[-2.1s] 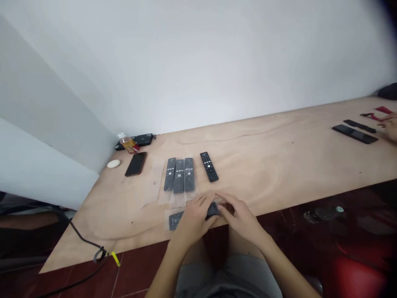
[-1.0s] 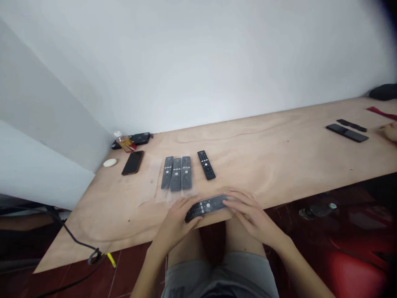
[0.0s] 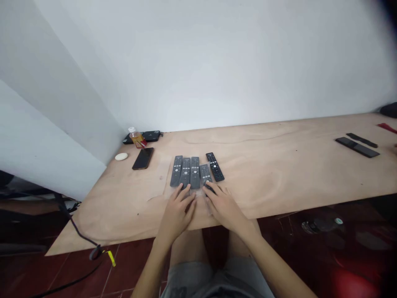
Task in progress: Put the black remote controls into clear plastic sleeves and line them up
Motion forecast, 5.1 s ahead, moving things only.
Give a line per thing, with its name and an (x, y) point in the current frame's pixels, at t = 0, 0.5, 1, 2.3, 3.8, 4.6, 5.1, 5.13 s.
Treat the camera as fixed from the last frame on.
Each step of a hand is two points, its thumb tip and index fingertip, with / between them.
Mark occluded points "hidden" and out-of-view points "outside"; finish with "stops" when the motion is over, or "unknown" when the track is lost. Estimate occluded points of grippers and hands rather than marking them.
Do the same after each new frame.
black remote control: (207, 178) (204, 169) stops
black remote control: (215, 166) (221, 176) (217, 206) (208, 207) (216, 205) stops
clear plastic sleeve: (160, 178) (160, 178) (160, 178) (160, 178) (174, 193) (179, 191) (177, 205) (178, 206)
left hand: (193, 202)/(197, 195) (194, 202)/(197, 194) (202, 218)/(204, 200) (193, 215)/(197, 201) (192, 209)/(191, 204) (190, 218)/(197, 210) (205, 217)/(203, 197) (206, 216)/(204, 197)
right hand: (208, 199)/(201, 188) (222, 190)/(220, 184) (233, 215)/(229, 213) (222, 209)/(216, 198) (225, 211)/(221, 198) stops

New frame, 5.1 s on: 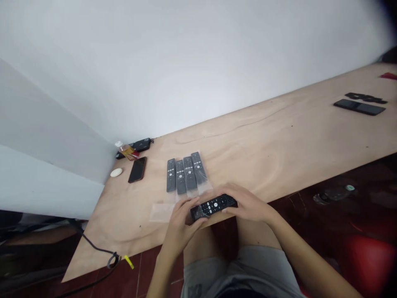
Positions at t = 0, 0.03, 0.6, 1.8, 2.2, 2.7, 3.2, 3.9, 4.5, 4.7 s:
black remote control: (213, 206) (213, 206) (210, 205) (213, 206) (219, 204) (243, 185) (211, 166) (210, 162) stops
clear plastic sleeve: (174, 212) (174, 212) (177, 220) (210, 208) (217, 204) (241, 186) (209, 169) (209, 165) stops
left hand: (205, 217)/(199, 198) (206, 216)/(200, 197) (204, 215)/(203, 197) (212, 214)/(215, 202) (219, 213)/(221, 201) (183, 200)/(181, 187) (182, 201)/(183, 188) (184, 195)/(185, 184) (192, 203)/(193, 189) (191, 204)/(195, 196)
right hand: (222, 211)/(215, 196) (222, 210)/(214, 196) (229, 198)/(222, 190) (234, 206)/(225, 201) (242, 211)/(222, 207) (255, 202)/(245, 191) (213, 182)/(207, 169) (209, 194)/(202, 185) stops

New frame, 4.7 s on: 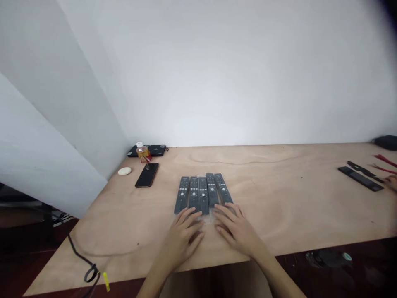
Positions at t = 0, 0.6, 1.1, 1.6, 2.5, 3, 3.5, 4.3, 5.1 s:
black remote control: (182, 195) (182, 194) (179, 212) (196, 237) (202, 241) (206, 241) (243, 228) (207, 247) (184, 197)
clear plastic sleeve: (181, 199) (182, 197) (181, 216) (204, 235) (210, 238) (208, 239) (196, 240) (164, 225) (170, 205)
left hand: (199, 233)/(206, 225) (189, 222)/(198, 210) (186, 237)/(187, 222) (202, 249)/(209, 231) (203, 250)/(210, 230) (206, 249)/(213, 230) (184, 247)/(191, 236) (167, 234)/(170, 227) (172, 223)/(174, 212)
right hand: (220, 228)/(212, 216) (210, 240)/(200, 222) (219, 237)/(214, 236) (234, 228)/(231, 228) (232, 231)/(226, 241) (224, 237)/(223, 242) (263, 223)/(258, 214) (224, 262)/(208, 253) (186, 205)/(187, 197)

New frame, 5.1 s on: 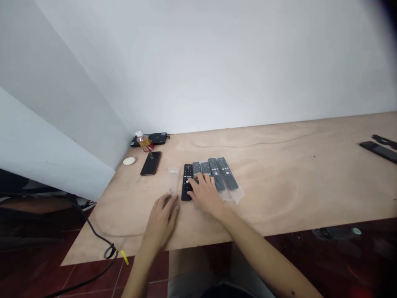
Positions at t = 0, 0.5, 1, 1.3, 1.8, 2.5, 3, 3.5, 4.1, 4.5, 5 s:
black remote control: (197, 175) (209, 212) (208, 230) (199, 224) (201, 222) (199, 222) (201, 223) (202, 224) (231, 224) (221, 218) (199, 185)
clear plastic sleeve: (197, 176) (210, 214) (212, 229) (209, 219) (210, 218) (207, 218) (207, 219) (204, 222) (192, 229) (176, 240) (191, 237)
left hand: (177, 207)/(179, 196) (177, 202)/(178, 190) (208, 248)/(211, 222) (197, 234)/(198, 220) (197, 230)/(199, 217) (196, 228)/(198, 214) (198, 230)/(200, 214) (199, 229)/(202, 214) (181, 241)/(184, 226) (164, 248)/(167, 240) (180, 243)/(181, 228)
right hand: (189, 190)/(190, 182) (217, 235)/(212, 227) (216, 242)/(204, 229) (240, 217)/(234, 217) (233, 218)/(228, 224) (235, 210)/(228, 213) (226, 212)/(222, 215) (216, 221)/(213, 219) (251, 219)/(244, 210) (236, 229)/(231, 220) (200, 196)/(200, 194)

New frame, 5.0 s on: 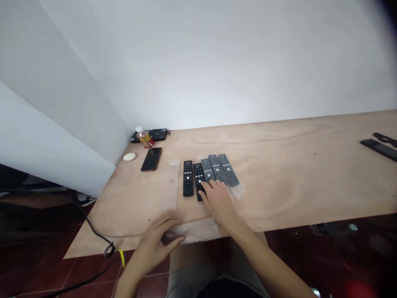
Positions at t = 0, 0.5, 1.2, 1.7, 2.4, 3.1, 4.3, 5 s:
black remote control: (208, 174) (208, 174) (209, 175) (235, 212) (204, 218) (206, 216) (238, 205) (221, 186)
clear plastic sleeve: (192, 231) (207, 229) (167, 187) (171, 184) stops
clear plastic sleeve: (209, 176) (209, 176) (210, 178) (235, 211) (210, 216) (211, 214) (198, 223) (202, 226)
left hand: (182, 237)/(183, 223) (186, 225)/(186, 229) (171, 188)/(161, 175) (171, 189)/(170, 181) (197, 227)/(199, 212) (198, 225)/(199, 212) (188, 238)/(190, 224) (190, 235)/(193, 220)
right hand: (202, 192)/(201, 189) (231, 224)/(233, 227) (212, 193)/(207, 184) (244, 228)/(240, 213) (238, 210)/(234, 209) (228, 209)/(229, 213) (258, 203)/(256, 196) (228, 197)/(227, 194)

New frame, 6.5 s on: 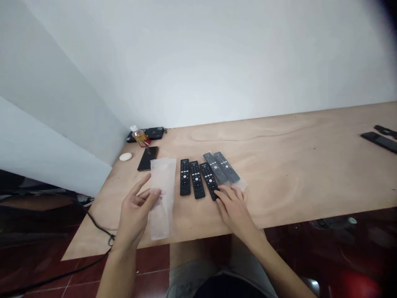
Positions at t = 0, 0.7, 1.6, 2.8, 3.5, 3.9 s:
black remote control: (210, 180) (204, 174) stops
black remote control: (215, 168) (217, 175) (224, 218) (209, 215) stops
clear plastic sleeve: (161, 199) (167, 184) stops
clear plastic sleeve: (218, 173) (218, 178) (227, 219) (215, 213) (213, 211) (210, 213)
left hand: (162, 190)/(151, 175) (170, 199)/(167, 189) (178, 208)/(179, 204) (205, 223)/(204, 209) stops
right hand: (220, 199)/(214, 192) (221, 198)/(215, 187) (241, 228)/(231, 221) (239, 211)/(238, 211) (237, 207)/(235, 210) (223, 209)/(223, 211)

